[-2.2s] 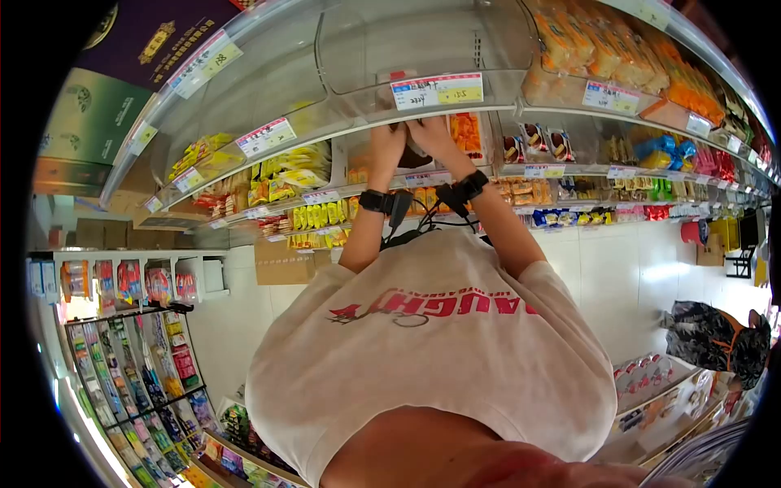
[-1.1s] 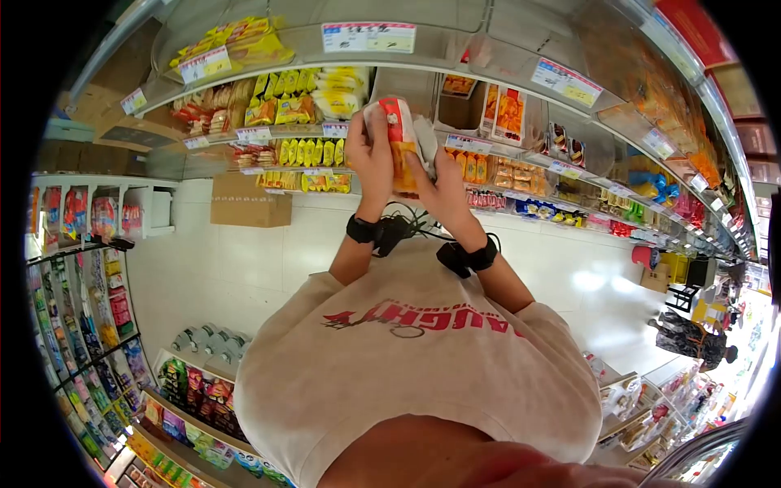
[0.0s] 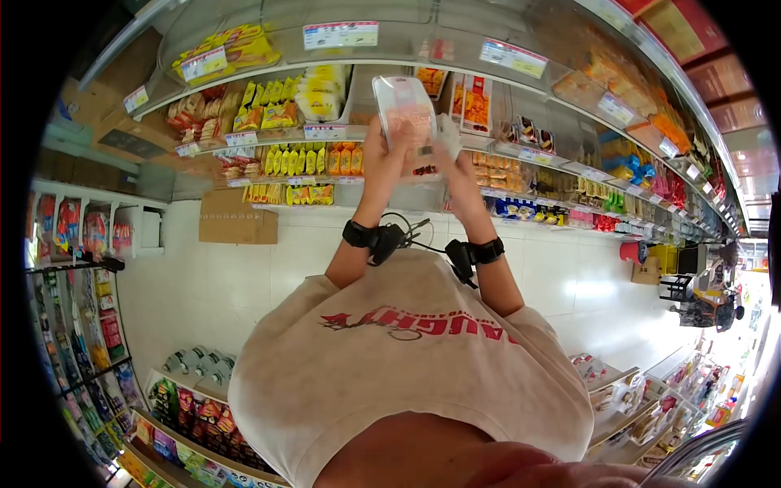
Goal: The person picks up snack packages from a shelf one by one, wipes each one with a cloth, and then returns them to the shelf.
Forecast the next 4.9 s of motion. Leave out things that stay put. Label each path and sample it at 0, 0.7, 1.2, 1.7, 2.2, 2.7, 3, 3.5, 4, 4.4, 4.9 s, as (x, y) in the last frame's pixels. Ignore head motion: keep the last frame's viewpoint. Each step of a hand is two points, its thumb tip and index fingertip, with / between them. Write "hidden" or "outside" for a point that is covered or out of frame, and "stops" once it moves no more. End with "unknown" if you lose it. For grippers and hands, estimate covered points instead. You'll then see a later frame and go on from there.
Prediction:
grey cloth: (448, 137) (485, 135) (519, 170) (473, 182) (443, 156) (419, 174) (438, 156) (461, 126) (461, 100) (469, 97) (480, 94)
orange snack pack with red label: (406, 124) (462, 166) (474, 181) (460, 133) (431, 127) (391, 133) (407, 127) (464, 104) (474, 100) stops
left hand: (406, 127)/(399, 113) (469, 147)/(473, 146) (491, 177)/(492, 160) (458, 130)/(462, 126) (427, 143)/(431, 133) (375, 132)/(381, 126) (396, 149)/(397, 141) (450, 121)/(454, 108) (435, 86)/(438, 77) (429, 73)/(427, 67) (443, 83)/(440, 73)
right hand: (437, 151)/(435, 142) (483, 148)/(482, 126) (536, 149)/(514, 144) (466, 169)/(462, 168) (445, 164)/(450, 144) (408, 158)/(408, 155) (423, 152)/(426, 149) (463, 139)/(470, 114) (464, 113)/(474, 97) (444, 74)/(443, 63) (475, 86)/(474, 84)

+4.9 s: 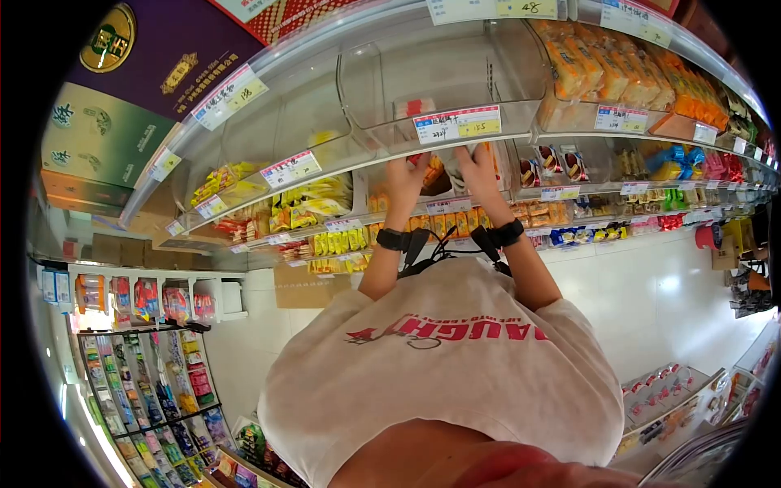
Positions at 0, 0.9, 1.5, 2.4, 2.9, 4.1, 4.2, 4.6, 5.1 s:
grey cloth: (469, 152) (405, 209) (421, 229) (454, 222) (529, 204) (515, 237) (474, 250) (460, 242) (424, 238)
orange snack pack with red label: (416, 132) (394, 217) (414, 202) (418, 201) (468, 201) (489, 194) (455, 210) (427, 220) (413, 208)
left hand: (427, 154)/(421, 143) (370, 226)/(377, 222) (380, 231)/(367, 216) (421, 224)/(431, 223) (464, 242)/(465, 233) (490, 258)/(485, 226) (460, 235)/(478, 225) (416, 236)/(427, 253) (404, 254)/(408, 246)
right hand: (458, 147)/(460, 142) (393, 216)/(397, 206) (413, 238)/(414, 219) (449, 245)/(450, 227) (517, 214)/(505, 210) (511, 253)/(517, 229) (479, 258)/(480, 235) (452, 255)/(455, 250) (415, 251)/(421, 251)

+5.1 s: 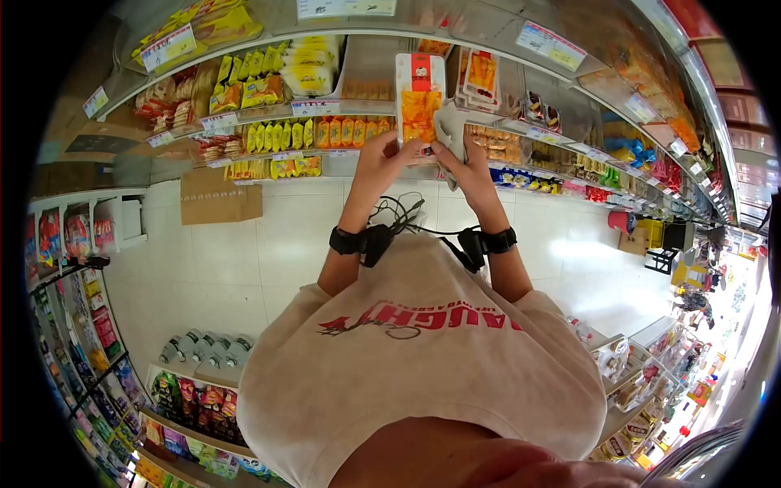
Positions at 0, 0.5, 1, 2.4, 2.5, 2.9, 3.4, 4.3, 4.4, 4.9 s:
grey cloth: (450, 134) (466, 129) (524, 88) (474, 60) (475, 63) (498, 81) (514, 121) (377, 148) (368, 159) (483, 161)
orange snack pack with red label: (420, 104) (452, 98) (489, 76) stops
orange snack pack with red label: hidden hidden hidden (452, 63) (452, 67) (452, 77) (436, 128) (360, 138) (368, 127) (467, 135)
left hand: (417, 146)/(417, 140) (442, 135)/(445, 136) (491, 87)/(488, 99) (448, 59)/(442, 44) (445, 65)/(442, 49) (443, 90)/(440, 85) (421, 116)/(420, 104) (358, 148)/(356, 126) (345, 138)/(371, 126) (470, 128)/(472, 142)
right hand: (439, 144)/(438, 148) (457, 140)/(457, 138) (518, 101)/(531, 91) (469, 62)/(470, 46) (473, 69)/(473, 55) (492, 86)/(497, 79) (522, 124)/(506, 115) (384, 158)/(379, 124) (376, 171)/(367, 129) (479, 176)/(479, 157)

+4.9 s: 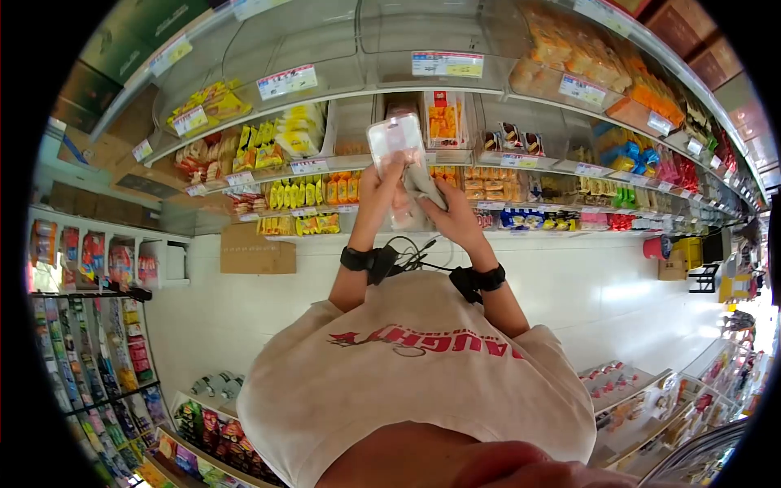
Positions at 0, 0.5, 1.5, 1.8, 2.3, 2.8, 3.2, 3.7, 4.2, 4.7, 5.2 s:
grey cloth: (423, 185) (506, 165) (490, 199) (494, 174) (450, 184) (459, 169) (417, 155) (433, 126) (439, 113) (422, 129) (425, 133)
orange snack pack with red label: (400, 165) (463, 184) (474, 179) (437, 171) (411, 160) (418, 188) (428, 121) (449, 115) stops
orange snack pack with red label: hidden hidden hidden hidden hidden hidden hidden hidden (407, 123) (403, 137) (375, 156)
left hand: (397, 157)/(407, 170) (475, 181)/(473, 173) (486, 185)/(486, 183) (448, 172)/(449, 170) (403, 177)/(404, 169) (391, 193)/(395, 191) (414, 151)/(422, 154) (434, 107)/(437, 100) (407, 144)/(404, 134) (399, 133)/(400, 128) (365, 145)/(363, 147)
right hand: (419, 199)/(423, 184) (500, 180)/(496, 168) (480, 214)/(495, 177) (479, 189)/(482, 176) (432, 186)/(432, 181) (448, 161)/(454, 156) (426, 171)/(423, 134) (435, 138)/(438, 114) (439, 118)/(438, 109) (422, 140)/(417, 121) (403, 130)/(407, 126)

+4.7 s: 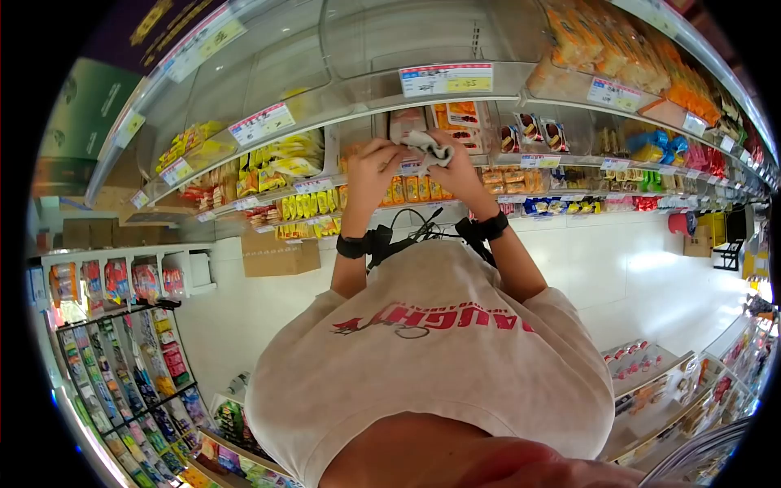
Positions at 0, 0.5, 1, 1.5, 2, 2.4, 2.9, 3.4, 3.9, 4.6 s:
grey cloth: (427, 148) (429, 162) (399, 197) (478, 177) (520, 195) (518, 192) (519, 212) (508, 204) (513, 209) (556, 216)
orange snack pack with red label: (406, 159) (370, 190) (347, 218) (388, 199) (488, 223) (500, 187) (503, 180) (472, 193) (476, 196) (518, 191)
orange snack pack with red label: hidden hidden hidden (370, 176) (457, 197) (454, 183) (461, 179) (432, 177) (428, 173) (473, 190)
left hand: (402, 155)/(402, 148) (364, 177)/(363, 178) (345, 198)/(348, 197) (392, 201)/(398, 193) (480, 221)/(475, 204) (480, 206)/(470, 189) (485, 200)/(485, 183) (463, 192)/(473, 185) (480, 202)/(475, 188) (503, 214)/(494, 202)
right hand: (428, 160)/(420, 139) (403, 162)/(407, 153) (366, 207)/(376, 204) (456, 172)/(459, 159) (524, 186)/(511, 179) (510, 201)/(508, 184) (515, 219)/(524, 195) (499, 208)/(502, 190) (505, 215)/(501, 201) (555, 215)/(549, 202)

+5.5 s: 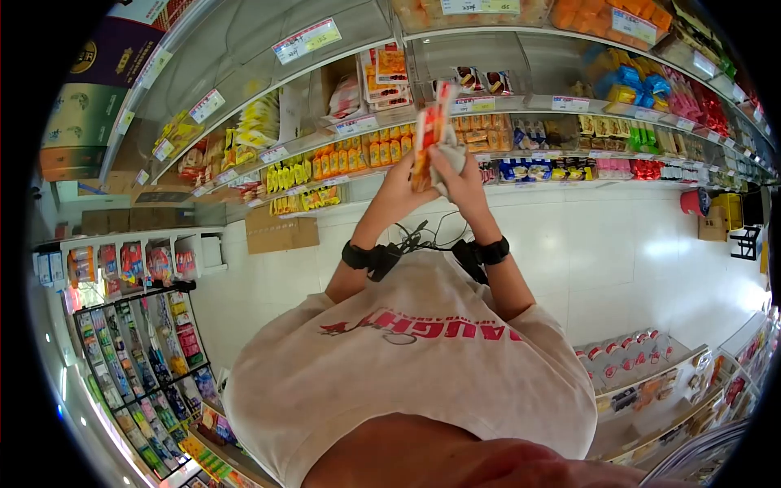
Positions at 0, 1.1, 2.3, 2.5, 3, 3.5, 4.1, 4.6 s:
grey cloth: (448, 161) (295, 182) (365, 88) (356, 88) (223, 181) (192, 263) (293, 181) (416, 141)
orange snack pack with red label: (438, 132) (281, 149) (375, 72) (369, 76) (362, 74) stops
orange snack pack with red label: (423, 146) (276, 153) (324, 97) (315, 108) (295, 147) (290, 173) (289, 152) (382, 161)
left hand: (440, 179)/(438, 152) (290, 157)/(296, 152) (329, 91)/(334, 91) (317, 103)/(322, 102) (294, 153)/(303, 148) (287, 178)/(297, 174) (283, 154)/(293, 156) (382, 160)/(388, 160)
right hand: (434, 153)/(433, 148) (301, 185)/(283, 155) (377, 87)/(370, 63) (364, 89)/(359, 67) (207, 184)/(186, 185) (178, 281)/(161, 285) (287, 159)/(290, 147) (402, 133)/(402, 133)

